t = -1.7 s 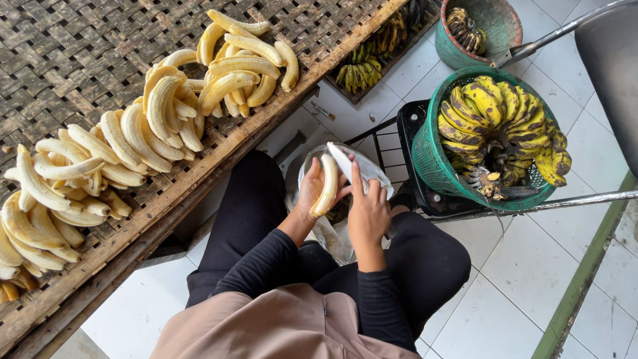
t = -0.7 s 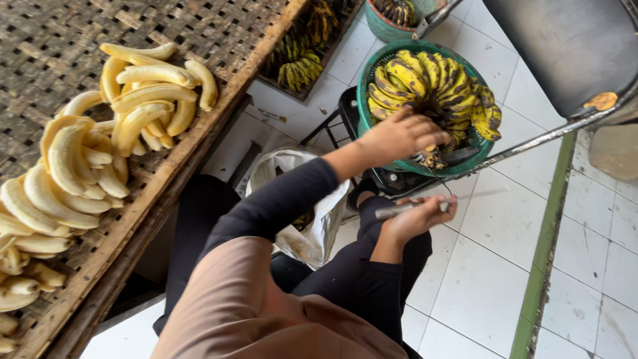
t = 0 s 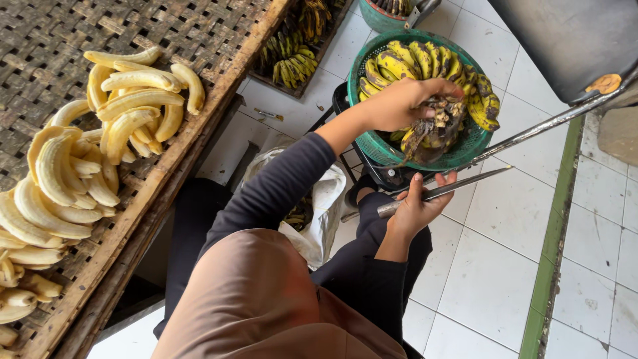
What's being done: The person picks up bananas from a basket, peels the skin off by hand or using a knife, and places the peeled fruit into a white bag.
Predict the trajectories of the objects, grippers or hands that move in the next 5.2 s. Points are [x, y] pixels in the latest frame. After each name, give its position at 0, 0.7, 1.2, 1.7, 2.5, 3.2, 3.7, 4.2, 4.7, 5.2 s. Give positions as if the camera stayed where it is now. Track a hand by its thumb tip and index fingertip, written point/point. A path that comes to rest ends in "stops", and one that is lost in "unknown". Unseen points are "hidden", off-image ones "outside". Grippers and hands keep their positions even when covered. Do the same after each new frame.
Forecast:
kitchen knife: [441, 190] [372, 176] [328, 167] [332, 170] [329, 166] [270, 182] [272, 176] [317, 169] [295, 170] [253, 194]
dark overripe banana bunch: [437, 122] [314, 139] [296, 136] [259, 102] [201, 49] stops
overripe banana: hidden hidden [298, 191] [310, 180] [299, 187] [257, 175] [262, 169] [264, 229] [266, 182] [263, 180]
overripe banana: hidden hidden [273, 95] [249, 67] [213, 24] stops
left hand: [435, 116]/[461, 90] [318, 148]/[303, 105] [291, 130]/[304, 107] unknown
right hand: [418, 175]/[450, 172] [326, 176]/[337, 165] [308, 177]/[309, 182] [314, 177]/[314, 175] [310, 177]/[315, 164] [277, 195]/[281, 169] [283, 191]/[287, 180] [307, 171]/[313, 166] [299, 177]/[308, 171] [263, 206]/[259, 176]

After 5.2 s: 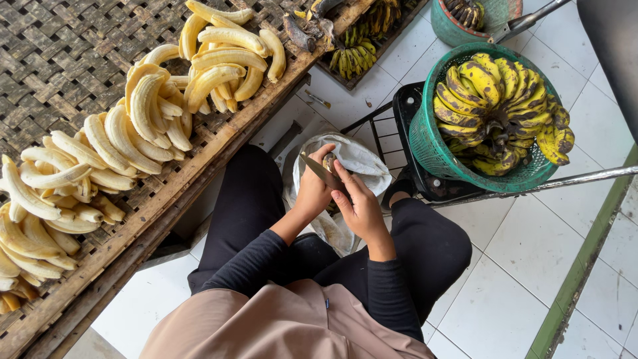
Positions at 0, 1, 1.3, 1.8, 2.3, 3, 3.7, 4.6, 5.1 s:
kitchen knife: [327, 177] [352, 173] [355, 180] [366, 162] [335, 163] [333, 160] [344, 171] [340, 159] [359, 159]
overripe banana: [330, 166] [326, 176] [318, 181] [324, 157] [321, 152] [316, 152] [320, 148] [326, 165] [325, 164]
left hand: [336, 165]/[331, 145] [333, 176]/[328, 152] [326, 171]/[321, 162] [319, 155]/[318, 143] [329, 162]/[314, 133] [329, 163]/[316, 142] [325, 157]/[320, 140] [331, 162]/[324, 151] [338, 158]/[328, 155]
right hand: [333, 191]/[337, 161] [354, 174]/[346, 156] [358, 169]/[350, 171] [357, 169]/[354, 154] [343, 181]/[344, 155] [338, 178]/[337, 160] [348, 169]/[338, 172] [343, 169]/[345, 168] [345, 168]/[340, 170]

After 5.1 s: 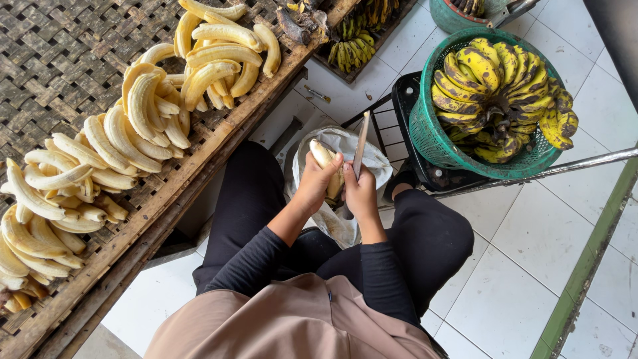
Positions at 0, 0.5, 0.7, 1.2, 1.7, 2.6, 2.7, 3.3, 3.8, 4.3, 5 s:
kitchen knife: [359, 155] [334, 162] [360, 158] [380, 161] [385, 165] [377, 158] [360, 166] [341, 168] [333, 169] [332, 169] [335, 162]
overripe banana: [325, 162] [314, 159] [324, 159] [351, 167] [340, 164] [308, 161] [313, 164] [325, 139] [323, 136] [321, 135] [338, 158]
left hand: [337, 154]/[328, 152] [305, 140]/[312, 142] [317, 140]/[325, 138] [363, 192]/[358, 144] [335, 153]/[339, 143] [293, 138]/[308, 135] [292, 136]/[310, 136] [298, 119]/[313, 106] [293, 111]/[306, 95] [292, 110]/[308, 95] [321, 125]/[340, 119]
right hand: [345, 165]/[341, 167] [335, 173]/[340, 169] [345, 168]/[343, 171] [363, 165]/[358, 163] [371, 160]/[364, 164] [366, 170]/[366, 178] [358, 173]/[362, 171] [349, 184]/[348, 155] [344, 187]/[341, 159] [343, 185]/[341, 157] [349, 178]/[349, 152]

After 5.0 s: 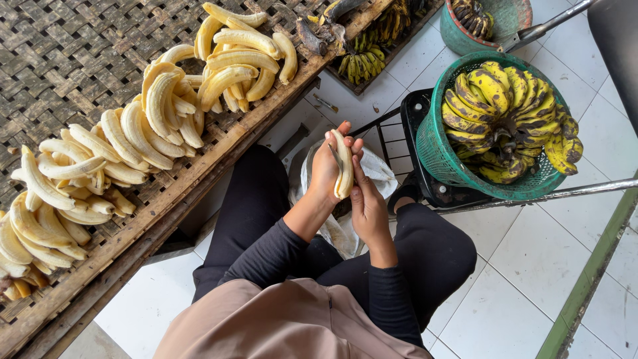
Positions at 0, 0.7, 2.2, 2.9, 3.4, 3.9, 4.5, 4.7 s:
kitchen knife: [341, 168] [340, 153] [415, 171] [430, 190] [402, 174] [361, 167] [360, 162] [366, 174]
dark overripe banana bunch: [327, 31] [327, 31] [369, 7] [337, 166] hidden hidden hidden hidden
overripe banana: [344, 164] [345, 179] [250, 47] stops
overripe banana: [343, 6] [343, 6] [392, 26] [409, 189] [380, 179] [338, 166] [329, 166] [337, 172]
left hand: [329, 130]/[349, 125] [331, 143]/[353, 138] [361, 9]/[360, 10] [356, 178]/[344, 158] [373, 196]/[379, 160] [349, 177]/[350, 157] [337, 181]/[349, 162] [343, 186]/[350, 164]
right hand: [354, 185]/[355, 158] [351, 180]/[353, 154] [408, 173]/[404, 161] [384, 182]/[404, 177] [367, 185]/[376, 175] [365, 182]/[373, 159] [363, 169]/[357, 169] [376, 165]/[355, 175]

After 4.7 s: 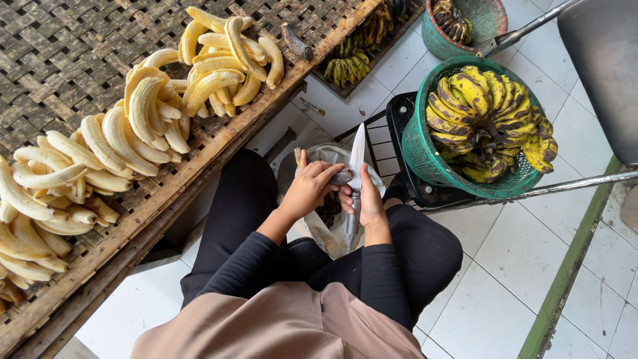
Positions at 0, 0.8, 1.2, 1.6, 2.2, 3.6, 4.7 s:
kitchen knife: [356, 175] [362, 173] [359, 172] [409, 163] [373, 168] [373, 181] [389, 176]
overripe banana: [329, 174] [318, 159] [327, 164] [321, 173] [336, 185] [328, 165] [327, 181]
left hand: [333, 188]/[341, 166] [312, 150]/[317, 138] [330, 166]/[330, 149] [317, 170]/[326, 163] [343, 178]/[347, 177] [316, 159]/[325, 155] [320, 160]/[335, 168]
right hand: [366, 165]/[345, 176] [355, 173]/[349, 170] [344, 181]/[346, 182] [392, 169]/[390, 171] [352, 172]/[355, 163] [361, 173]/[359, 172] [365, 176]/[365, 176]

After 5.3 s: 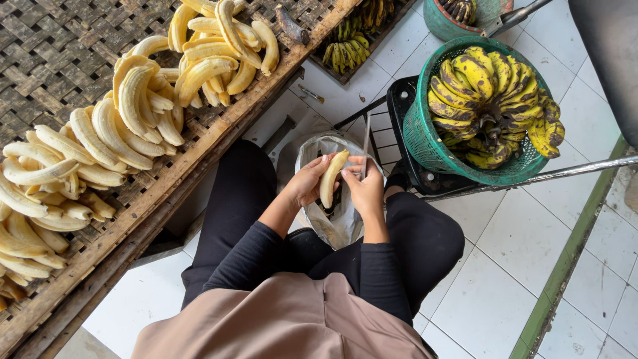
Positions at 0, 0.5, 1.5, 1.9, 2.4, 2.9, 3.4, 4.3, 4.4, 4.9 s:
kitchen knife: [365, 158] [400, 158] [355, 160] [356, 166] [383, 166] [346, 164] [336, 168] [335, 153] [336, 156] [337, 142]
overripe banana: [331, 177] [315, 168] [302, 146] [313, 153] [344, 172] [328, 137] [329, 128] [337, 147] [337, 150] [342, 167]
left hand: [325, 154]/[340, 155] [311, 153]/[324, 151] [293, 140]/[301, 131] [308, 147]/[314, 138] [319, 154]/[342, 159] [303, 113]/[322, 107] [307, 96]/[329, 92] [322, 113]/[345, 113] [323, 116]/[345, 117] [329, 130]/[349, 131]
right hand: [345, 168]/[350, 156] [377, 164]/[386, 154] [348, 178]/[352, 179] [353, 189]/[359, 181] [361, 165]/[363, 156] [347, 181]/[355, 152] [343, 183]/[347, 155] [346, 174]/[348, 148] [347, 173]/[348, 146] [341, 170]/[348, 143]

